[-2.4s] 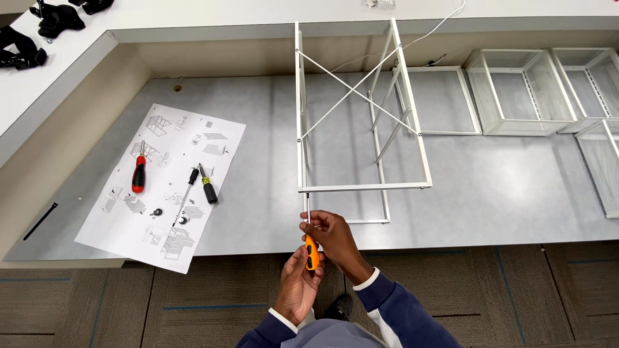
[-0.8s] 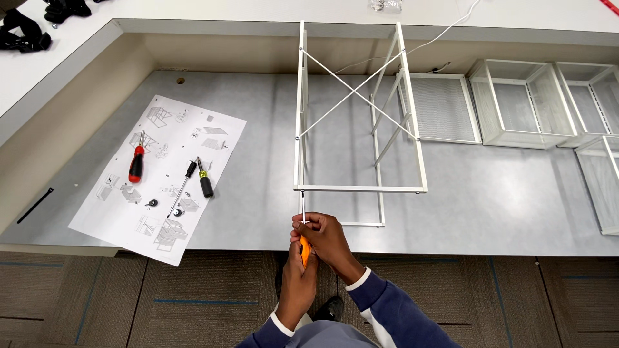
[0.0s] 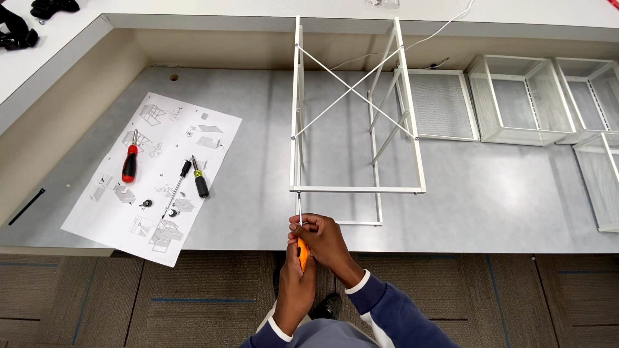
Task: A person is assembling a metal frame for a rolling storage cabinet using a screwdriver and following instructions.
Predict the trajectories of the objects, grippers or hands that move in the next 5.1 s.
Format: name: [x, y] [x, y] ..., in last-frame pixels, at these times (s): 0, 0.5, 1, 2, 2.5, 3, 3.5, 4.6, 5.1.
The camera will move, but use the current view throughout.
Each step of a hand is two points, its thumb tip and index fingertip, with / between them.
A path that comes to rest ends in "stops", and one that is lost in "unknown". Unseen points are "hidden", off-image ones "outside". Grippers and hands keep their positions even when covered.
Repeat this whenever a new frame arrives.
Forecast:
left hand: [311, 255]/[308, 242] [312, 255]/[308, 243] [302, 240]/[307, 257] [287, 239]/[306, 257] [290, 241]/[310, 252] [290, 240]/[310, 255] [290, 240]/[310, 248] [290, 248]/[297, 247] [299, 256]/[310, 255]
right hand: [290, 227]/[288, 223] [291, 226]/[287, 222] [295, 221]/[286, 222] [291, 232]/[292, 232] [297, 225]/[287, 233] [288, 229]/[300, 231] [296, 229]/[291, 233] [295, 234]/[291, 233] [288, 232]/[305, 232]

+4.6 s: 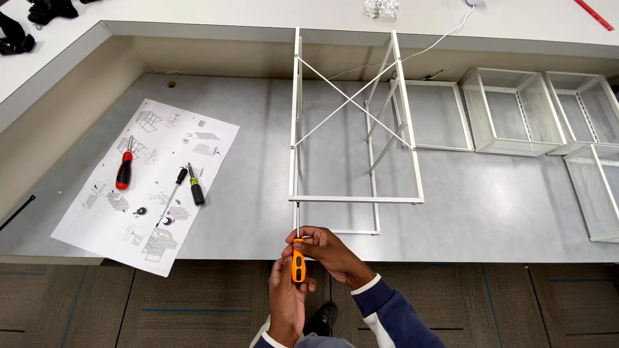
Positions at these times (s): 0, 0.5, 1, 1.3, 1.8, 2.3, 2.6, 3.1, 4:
thin white stick: hidden hidden [315, 263] [312, 252] [305, 234] [292, 252] [285, 262] [284, 261] hidden
left hand: [287, 258]/[294, 257] [296, 266]/[307, 265] [310, 267]/[302, 259] [300, 261]/[312, 265] [305, 262]/[291, 263] [286, 256]/[289, 256] [302, 263]/[291, 255] [304, 262]/[296, 256] [282, 253]/[289, 252]
right hand: [292, 244]/[288, 243] [286, 242]/[303, 242] [293, 244]/[288, 243] [289, 240]/[305, 239] [290, 239]/[291, 239] [288, 242]/[280, 247] [287, 241]/[298, 244] [286, 240]/[295, 241] [289, 240]/[287, 236]

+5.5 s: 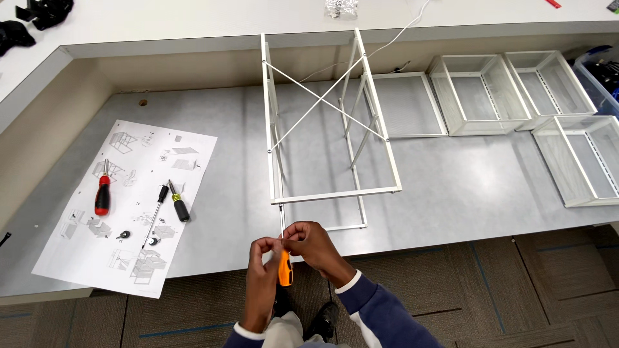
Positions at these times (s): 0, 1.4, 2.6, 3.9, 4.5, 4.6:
orange-handled screwdriver: [284, 263] [293, 256] [317, 273] [336, 270] [388, 250] [392, 245]
left hand: [278, 244]/[279, 246] [280, 201]/[284, 205] [184, 246]/[187, 247] [307, 250]/[310, 252] [379, 218]/[385, 210] [383, 211]/[387, 203]
right hand: [283, 244]/[283, 242] [301, 257]/[286, 260] [313, 282]/[314, 274] [331, 270]/[332, 268] [390, 247]/[377, 246] [396, 240]/[383, 239]

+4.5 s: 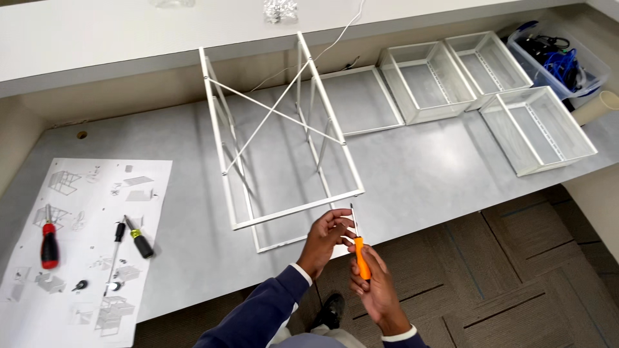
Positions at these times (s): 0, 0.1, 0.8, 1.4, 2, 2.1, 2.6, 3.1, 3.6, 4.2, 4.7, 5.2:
orange-handled screwdriver: [361, 253] [364, 247] [370, 247] [366, 246] [371, 241] [368, 240] [366, 242] [367, 246] [371, 244] [373, 242] [371, 243] [368, 244]
left hand: [347, 223]/[352, 214] [350, 216]/[353, 206] [362, 214]/[360, 200] [359, 215]/[359, 203] [361, 209]/[367, 213] [359, 208]/[366, 213] [358, 203]/[363, 208] [357, 201]/[364, 207] [357, 198]/[364, 203] [355, 197]/[362, 201] stops
right hand: [362, 250]/[350, 251] [366, 242]/[354, 243] [371, 240]/[360, 243] [369, 235]/[357, 243] [379, 233]/[363, 237] [373, 235]/[358, 239] [373, 239]/[351, 240] [380, 238]/[351, 238] [388, 232]/[351, 232] [386, 237]/[356, 243] [377, 237]/[357, 242] [384, 234]/[353, 247]

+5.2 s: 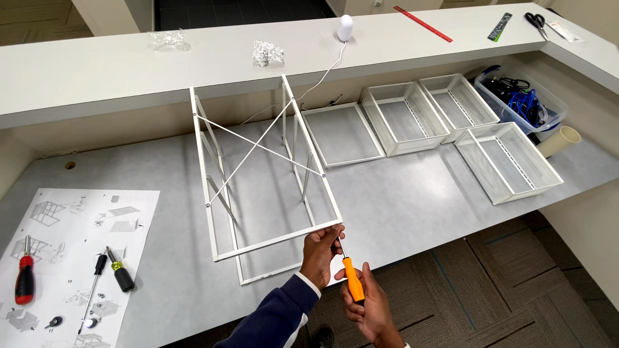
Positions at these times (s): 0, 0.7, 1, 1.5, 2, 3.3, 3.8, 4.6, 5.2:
right hand: [366, 264]/[337, 277] [366, 267]/[334, 286] [351, 274]/[360, 283] [342, 272]/[350, 271] [363, 263]/[347, 275] [357, 263]/[347, 268] [365, 261]/[352, 262] [347, 272]/[354, 264] [355, 269]/[353, 264]

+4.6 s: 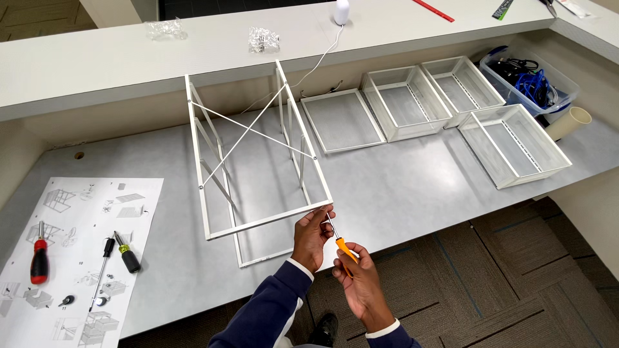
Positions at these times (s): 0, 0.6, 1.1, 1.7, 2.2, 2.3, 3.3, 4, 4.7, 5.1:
orange-handled screwdriver: [345, 250] [345, 254] [343, 267] [306, 290] [240, 288] [226, 281] [195, 271] [230, 250] [241, 163] [213, 154]
small dark screw: [326, 212] [325, 212] [318, 213] [260, 264] hidden hidden hidden hidden hidden hidden
thin white stick: hidden hidden [317, 228] [261, 276] [173, 301] [157, 300] [128, 290] [185, 229] hidden hidden
left hand: [326, 207]/[331, 207] [323, 207]/[330, 206] [316, 217]/[320, 218] [259, 267]/[263, 270] [166, 291]/[175, 290] [150, 293]/[157, 289] [137, 285]/[133, 281] [193, 222]/[199, 216] [212, 197]/[200, 184] [213, 199]/[199, 184]
right hand: [339, 253]/[347, 246] [348, 250]/[346, 245] [348, 265]/[339, 259] [308, 287]/[301, 282] [239, 283]/[234, 283] [225, 277]/[219, 277] [193, 268]/[193, 267] [229, 256]/[229, 247] [239, 165]/[250, 153] [209, 156]/[215, 138]

